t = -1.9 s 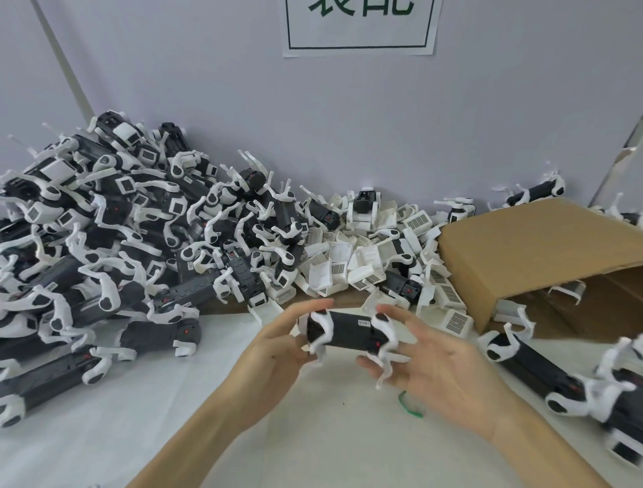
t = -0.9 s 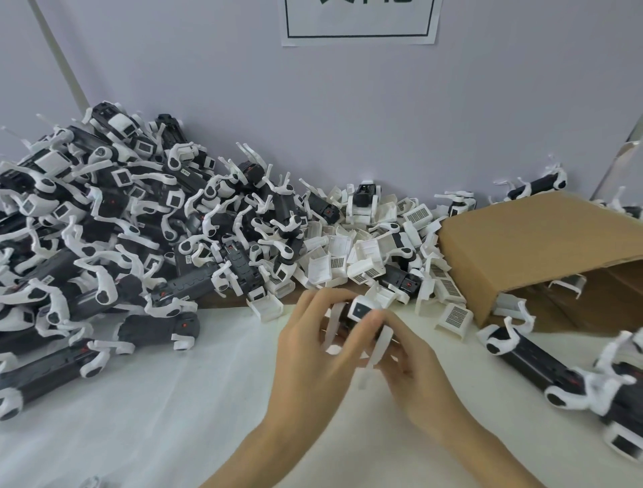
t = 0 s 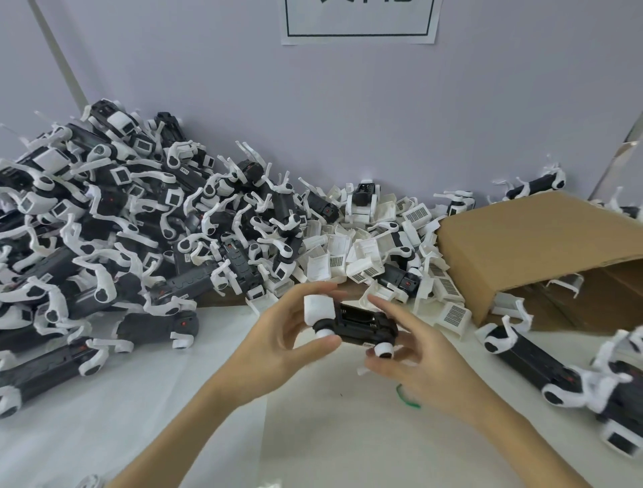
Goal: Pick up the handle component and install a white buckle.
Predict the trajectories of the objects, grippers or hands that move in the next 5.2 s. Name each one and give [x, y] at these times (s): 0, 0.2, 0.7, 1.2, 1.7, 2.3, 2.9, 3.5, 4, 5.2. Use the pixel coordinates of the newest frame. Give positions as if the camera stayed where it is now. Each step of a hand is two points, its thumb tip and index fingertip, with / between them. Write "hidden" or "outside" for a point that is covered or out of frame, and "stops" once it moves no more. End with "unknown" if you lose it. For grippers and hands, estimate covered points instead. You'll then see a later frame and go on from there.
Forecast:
black and white robot dog body: [352, 324] [354, 326] [360, 326] [357, 324] [366, 338] [320, 314] [329, 324] [335, 332] [345, 342] [336, 344]
white vented buckle cover: [378, 295] [378, 295] [378, 295] [378, 295] [378, 295] [373, 299] [397, 292] [347, 325] [348, 342] [333, 358]
left hand: [337, 339]/[334, 290] [337, 355]/[335, 292] [314, 327]/[346, 303] [334, 327]/[331, 295] [359, 381]/[367, 322] [314, 324]/[301, 299] [326, 334]/[313, 308] [340, 360]/[324, 314] [341, 362]/[337, 316] [324, 336]/[333, 326]
right hand: [363, 363]/[369, 296] [366, 362]/[374, 302] [389, 315]/[362, 324] [383, 326]/[369, 302] [395, 304]/[373, 345] [420, 324]/[377, 290] [384, 308]/[405, 270] [340, 342]/[343, 311] [357, 332]/[350, 321] [341, 352]/[342, 297]

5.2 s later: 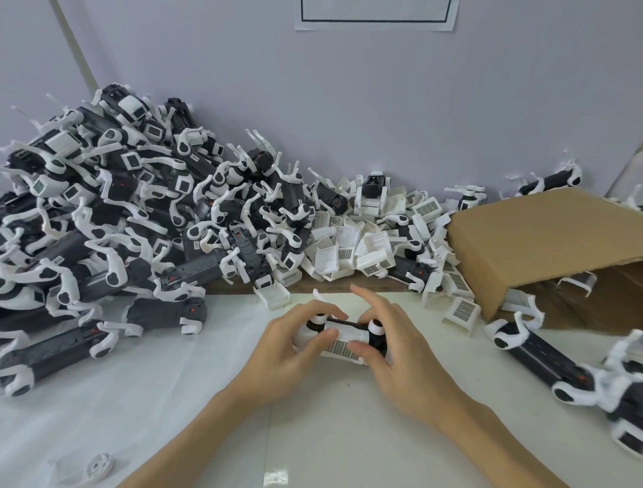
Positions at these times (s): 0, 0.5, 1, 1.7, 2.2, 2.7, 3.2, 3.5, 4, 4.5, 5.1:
black and white robot dog body: [345, 335] [372, 338] [348, 328] [353, 331] [348, 313] [342, 323] [353, 320] [352, 320] [344, 308] hidden hidden
white vented buckle cover: [342, 348] [374, 327] [347, 315] [352, 320] [357, 316] [347, 336] [368, 319] [362, 313] [349, 297] hidden hidden
black and white robot dog body: [293, 240] [293, 240] [293, 240] [293, 240] [293, 240] [293, 240] [293, 240] [293, 240] [293, 240] [293, 240] [336, 251]
left hand: [333, 327]/[342, 316] [361, 361]/[361, 308] [337, 339]/[340, 309] [348, 338]/[345, 308] [331, 320]/[330, 292] [342, 323]/[327, 291] [360, 342]/[341, 293] [358, 323]/[333, 310] [322, 287]/[326, 297] [305, 289]/[307, 261] [325, 272]/[333, 266]
right hand: [349, 343]/[352, 288] [386, 302]/[364, 316] [349, 342]/[351, 309] [357, 341]/[353, 306] [363, 327]/[361, 286] [360, 336]/[352, 320] [364, 337]/[362, 292] [361, 336]/[355, 294] [381, 304]/[363, 311] [452, 268]/[410, 264] [426, 283]/[391, 284]

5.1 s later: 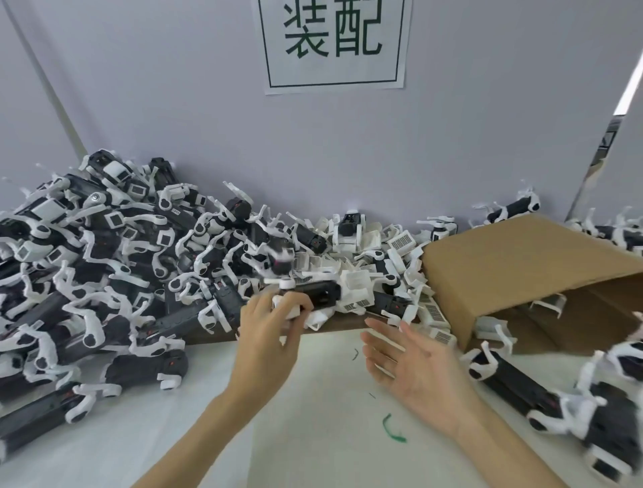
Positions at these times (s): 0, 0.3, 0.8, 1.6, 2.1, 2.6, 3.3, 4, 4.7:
black and white robot dog body: [306, 296] [350, 358] [336, 357] [331, 355] [328, 352] [326, 355] [339, 362] [347, 346] [336, 360]
left hand: [299, 316]/[306, 309] [329, 377]/[338, 370] [314, 353]/[303, 328] [311, 374]/[312, 336] [299, 342]/[312, 343] [302, 350]/[311, 337] [355, 360]/[345, 339] [296, 320]/[316, 319] [283, 373]/[314, 329]
right hand: [395, 319]/[365, 322] [382, 319]/[350, 338] [356, 345]/[353, 327] [362, 333]/[348, 317] [354, 332]/[347, 321] [352, 349]/[342, 335] [350, 373]/[335, 334] [345, 364]/[357, 332] [365, 342]/[340, 340]

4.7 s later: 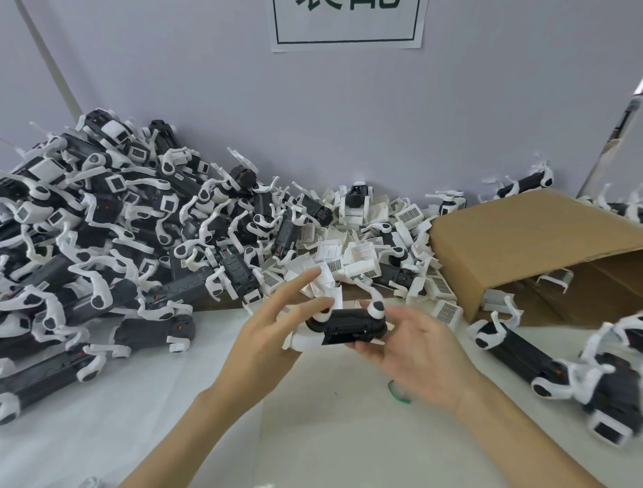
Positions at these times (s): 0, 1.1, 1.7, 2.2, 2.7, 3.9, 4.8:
black and white robot dog body: [347, 326] [358, 322] [341, 323] [356, 314] [337, 328] [331, 334] [324, 337]
white vented buckle cover: [333, 297] [333, 297] [333, 297] [333, 297] [333, 297] [380, 294] [330, 322]
left hand: [291, 339]/[325, 295] [349, 359]/[335, 291] [333, 351]/[332, 307] [327, 292]/[345, 297] [342, 335]/[329, 310] [333, 342]/[313, 315] [340, 360]/[314, 308]
right hand: [376, 310]/[349, 308] [383, 292]/[372, 289] [360, 321]/[356, 287] [394, 300]/[369, 289] [358, 318]/[353, 302] [373, 297]/[376, 297] [333, 331]/[322, 289]

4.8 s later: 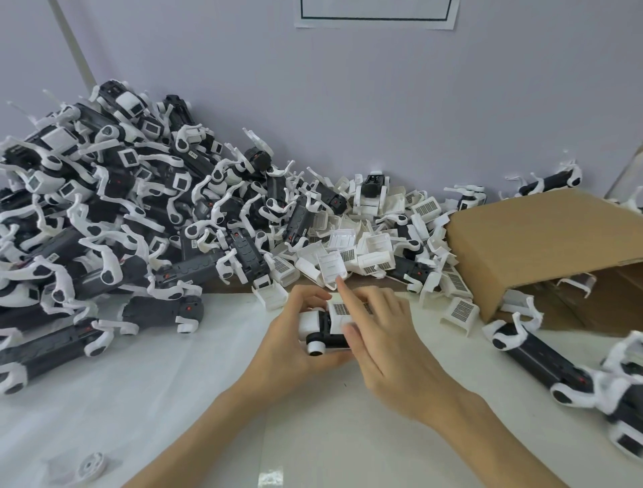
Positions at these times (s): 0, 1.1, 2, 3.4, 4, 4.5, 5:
black and white robot dog body: [337, 327] [348, 329] [343, 321] [345, 319] [355, 310] [362, 307] [338, 304]
white vented buckle cover: [344, 312] [351, 326] [345, 332] [344, 309] [368, 303] [374, 305] [340, 295]
left hand: [351, 352]/[328, 297] [354, 344]/[343, 311] [334, 320]/[330, 294] [340, 327]/[336, 303] [371, 324]/[354, 288] [334, 280]/[358, 285] [305, 282]/[324, 283]
right hand: [347, 322]/[337, 278] [365, 316]/[355, 318] [355, 324]/[352, 306] [358, 329]/[349, 297] [358, 329]/[359, 278] [362, 326]/[356, 293] [361, 305]/[357, 307]

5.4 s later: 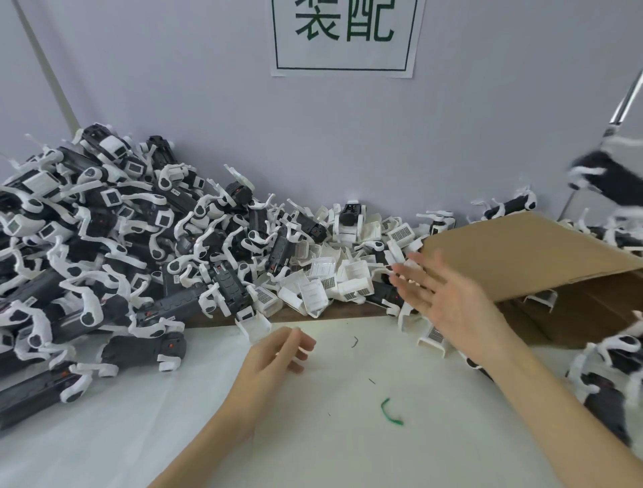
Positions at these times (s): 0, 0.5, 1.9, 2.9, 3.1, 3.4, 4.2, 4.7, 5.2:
robot dog body with white cover: [383, 294] [379, 288] [325, 340] [514, 167] [553, 201] [551, 211] hidden hidden hidden
black and white robot dog body: [231, 290] [231, 290] [231, 290] [231, 290] [231, 290] [225, 279] [332, 356] [336, 341] [331, 344]
left hand: [292, 326]/[312, 347] [302, 330]/[318, 361] [304, 338]/[309, 331] [288, 323]/[319, 357] [294, 334]/[299, 343] [258, 300]/[245, 269] [311, 322]/[324, 326] [303, 320]/[311, 310] [312, 328]/[312, 337]
right hand: [431, 254]/[407, 258] [386, 275]/[386, 281] [346, 340]/[347, 316] [481, 213]/[428, 215] [401, 247]/[379, 251] [377, 287]/[358, 291] [373, 316]/[339, 348] [361, 336]/[341, 341] [350, 348]/[341, 335]

